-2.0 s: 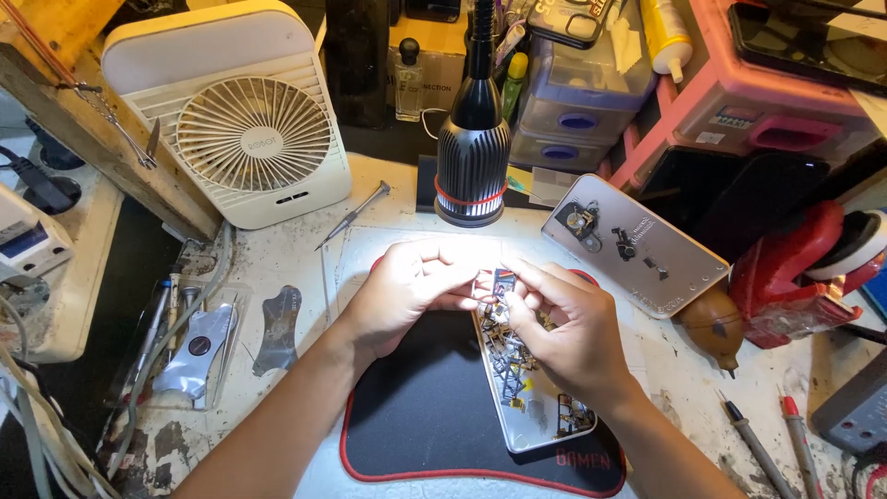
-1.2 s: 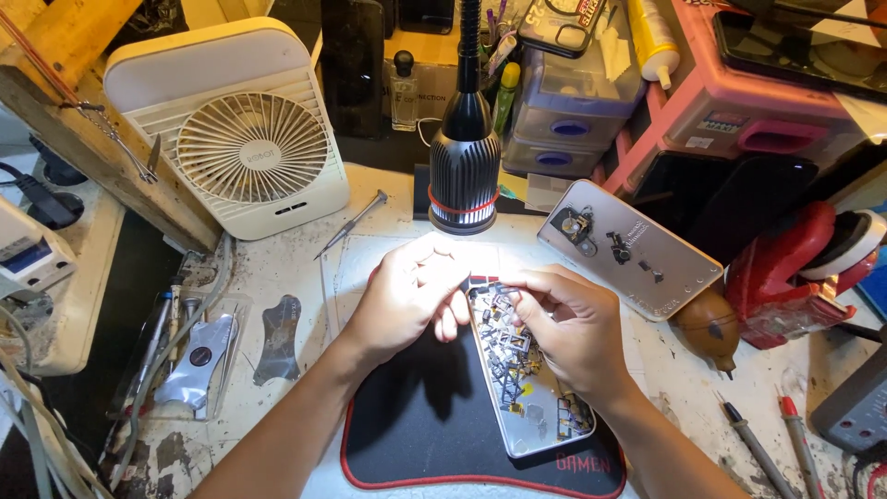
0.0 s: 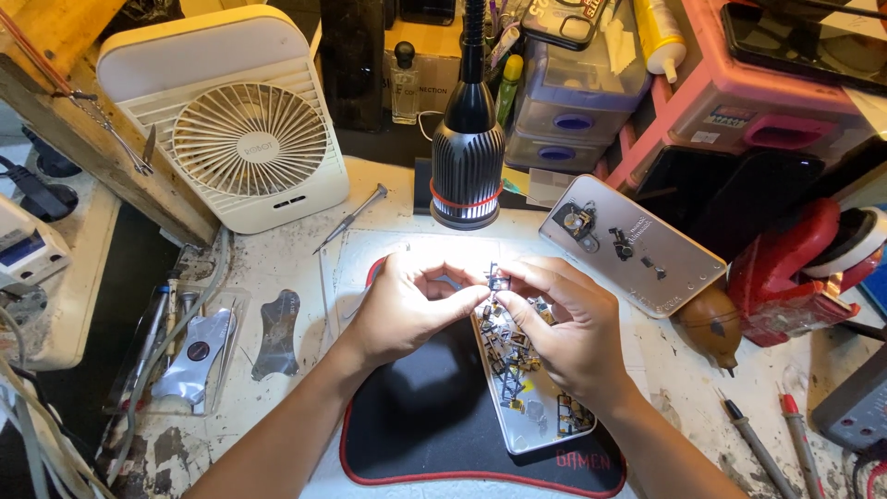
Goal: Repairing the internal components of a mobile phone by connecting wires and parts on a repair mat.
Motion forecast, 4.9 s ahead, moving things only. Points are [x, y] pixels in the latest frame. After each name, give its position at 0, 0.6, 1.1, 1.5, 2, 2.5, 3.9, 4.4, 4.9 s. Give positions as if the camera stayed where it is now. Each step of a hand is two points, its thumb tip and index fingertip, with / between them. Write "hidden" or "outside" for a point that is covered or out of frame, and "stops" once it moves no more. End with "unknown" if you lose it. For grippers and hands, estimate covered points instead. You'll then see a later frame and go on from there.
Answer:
left hand: [480, 297]/[483, 286] [484, 297]/[485, 286] [481, 296]/[482, 288] [480, 297]/[483, 289] [479, 292]/[483, 287] [481, 289]/[478, 259] [479, 289]/[488, 259] stops

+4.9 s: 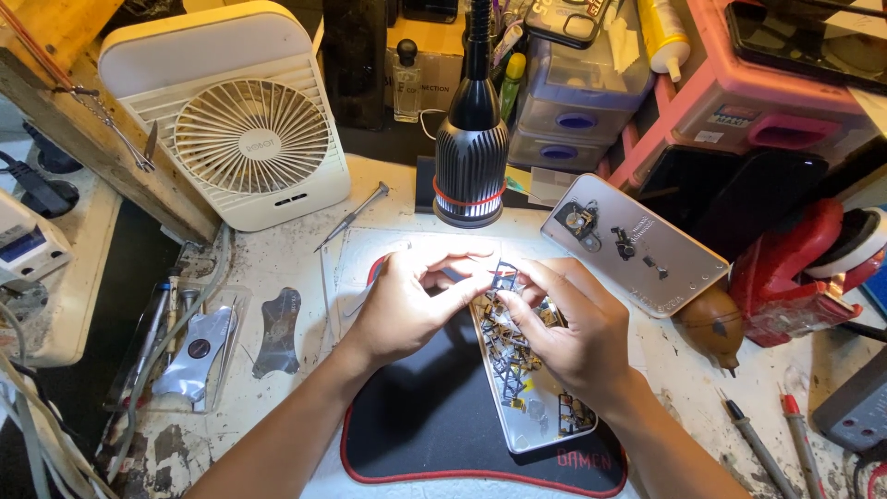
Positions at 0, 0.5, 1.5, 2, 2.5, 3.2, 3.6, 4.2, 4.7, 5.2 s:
black SIM card tray: [499, 274] [498, 274] [493, 275] [448, 305] stops
left hand: [485, 287]/[488, 259] [480, 282]/[490, 255] [474, 286]/[485, 261] [439, 307]/[448, 300] stops
right hand: [506, 289]/[513, 262] [507, 286]/[517, 263] [505, 294]/[515, 269] [540, 321]/[528, 312] [546, 343]/[538, 332] [543, 346]/[542, 343] [558, 331]/[563, 333] [532, 335]/[516, 327] [531, 341]/[512, 340] [550, 334]/[522, 344]

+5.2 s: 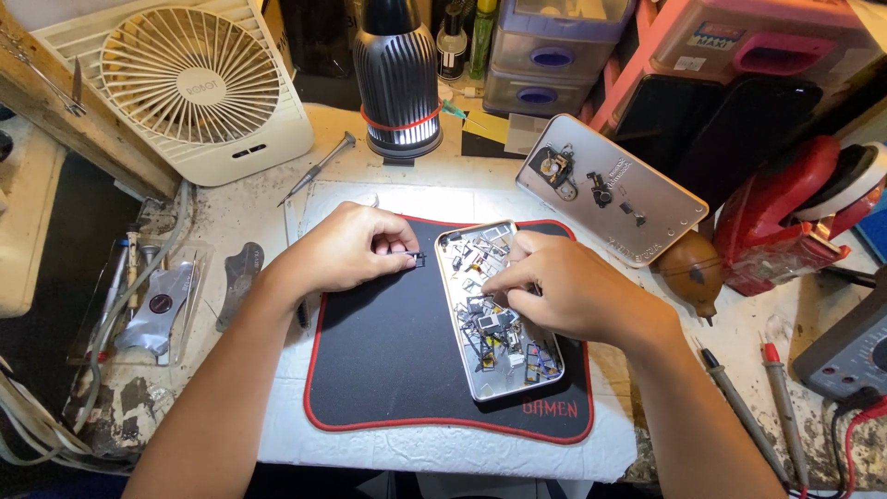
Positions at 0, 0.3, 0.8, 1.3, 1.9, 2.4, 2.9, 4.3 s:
right hand: [515, 284]/[488, 296] [534, 255]/[513, 266] [533, 262]/[517, 279] [512, 248]/[475, 247] [551, 228]/[527, 234] [556, 242]/[521, 258] [548, 245]/[521, 274] [525, 253]/[515, 259]

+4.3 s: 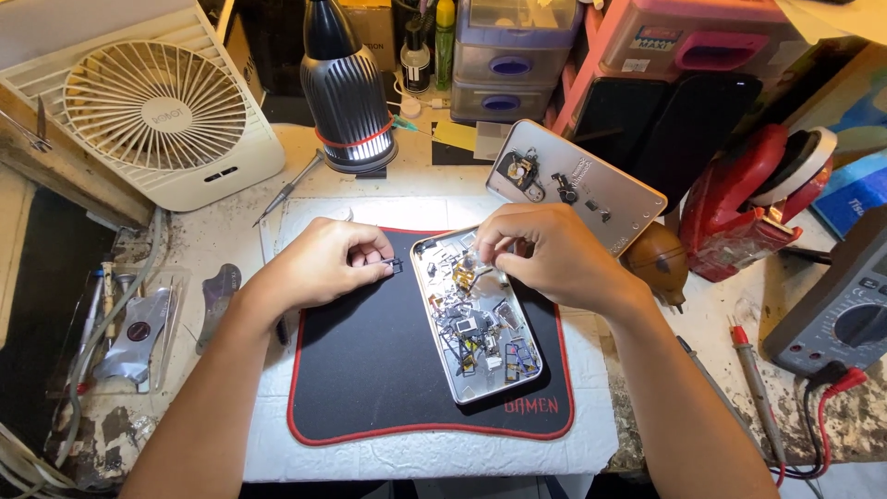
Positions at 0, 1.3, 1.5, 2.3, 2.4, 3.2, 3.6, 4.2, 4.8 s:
right hand: [495, 256]/[485, 262] [487, 316]/[495, 313] [482, 296]/[495, 294] [479, 304]/[483, 295] [479, 305]/[481, 294] [481, 293]/[478, 294] [488, 284]/[494, 290] [473, 269]/[486, 280] [479, 263]/[483, 265]

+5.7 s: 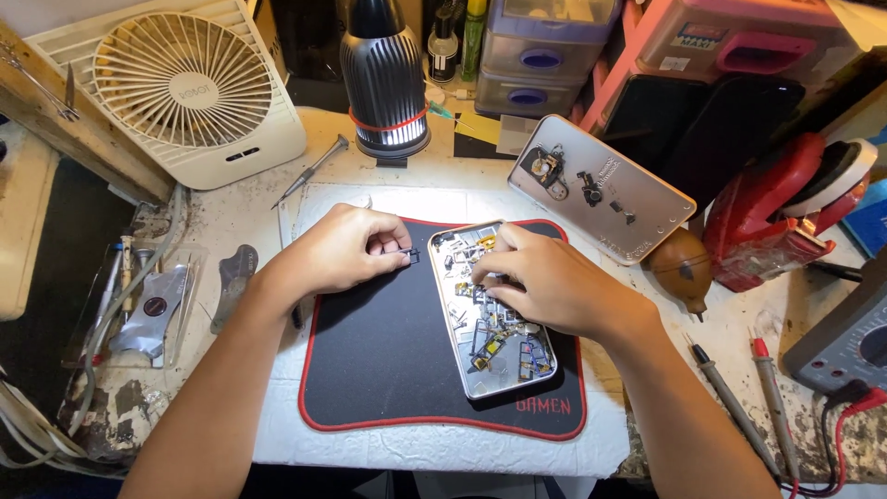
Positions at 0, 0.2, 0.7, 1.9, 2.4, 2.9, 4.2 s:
black SIM card tray: [412, 256] [412, 257] [411, 256] [413, 260] [412, 259] [438, 245] [406, 259]
rose-gold SIM card tray: hidden hidden hidden [484, 249] [478, 250] [467, 249] [462, 249]
left hand: [401, 262]/[404, 256] [402, 262]/[405, 255] [401, 262]/[402, 257] [404, 267]/[393, 265] [405, 265]/[398, 260] [437, 246]/[443, 233] [391, 253]/[402, 234]
right hand: [493, 286]/[479, 283] [492, 287]/[481, 284] [498, 270]/[501, 277] [491, 245]/[489, 261] [486, 251]/[479, 255] [474, 252]/[470, 251] [477, 253]/[471, 239]

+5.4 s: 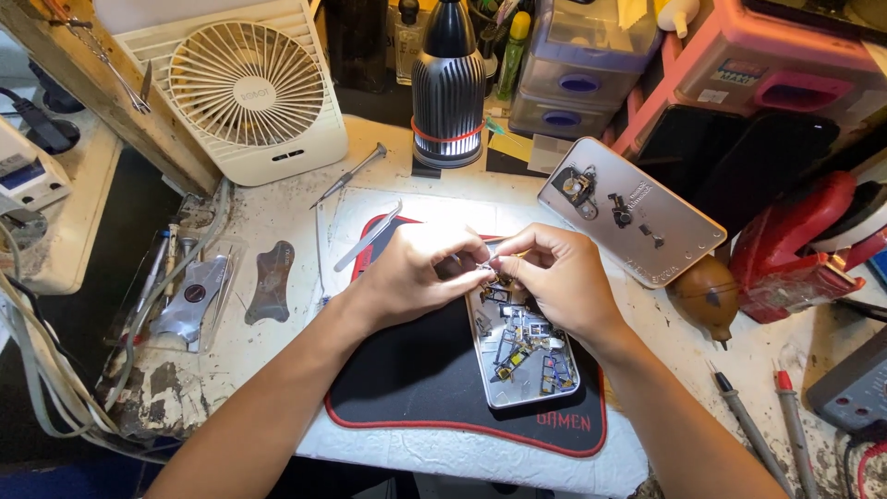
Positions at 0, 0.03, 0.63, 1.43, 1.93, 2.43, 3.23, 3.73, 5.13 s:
rose-gold SIM card tray: [489, 263] [489, 264] [492, 267] [516, 295] [522, 296] [529, 304] [517, 262] [513, 259] [442, 238]
left hand: [488, 269]/[485, 264] [488, 269]/[486, 263] [491, 280]/[492, 266] [516, 321]/[510, 303] [535, 322]/[520, 306] [538, 333]/[531, 319] [513, 275]/[523, 245] [499, 263]/[510, 232] [435, 227]/[446, 226]
right hand: [494, 263]/[491, 249] [494, 262]/[492, 248] [493, 262]/[493, 252] [509, 291]/[509, 280] [513, 293]/[514, 285] [516, 303]/[517, 294] [521, 274]/[524, 270] [531, 259]/[530, 263] [516, 272]/[516, 275]

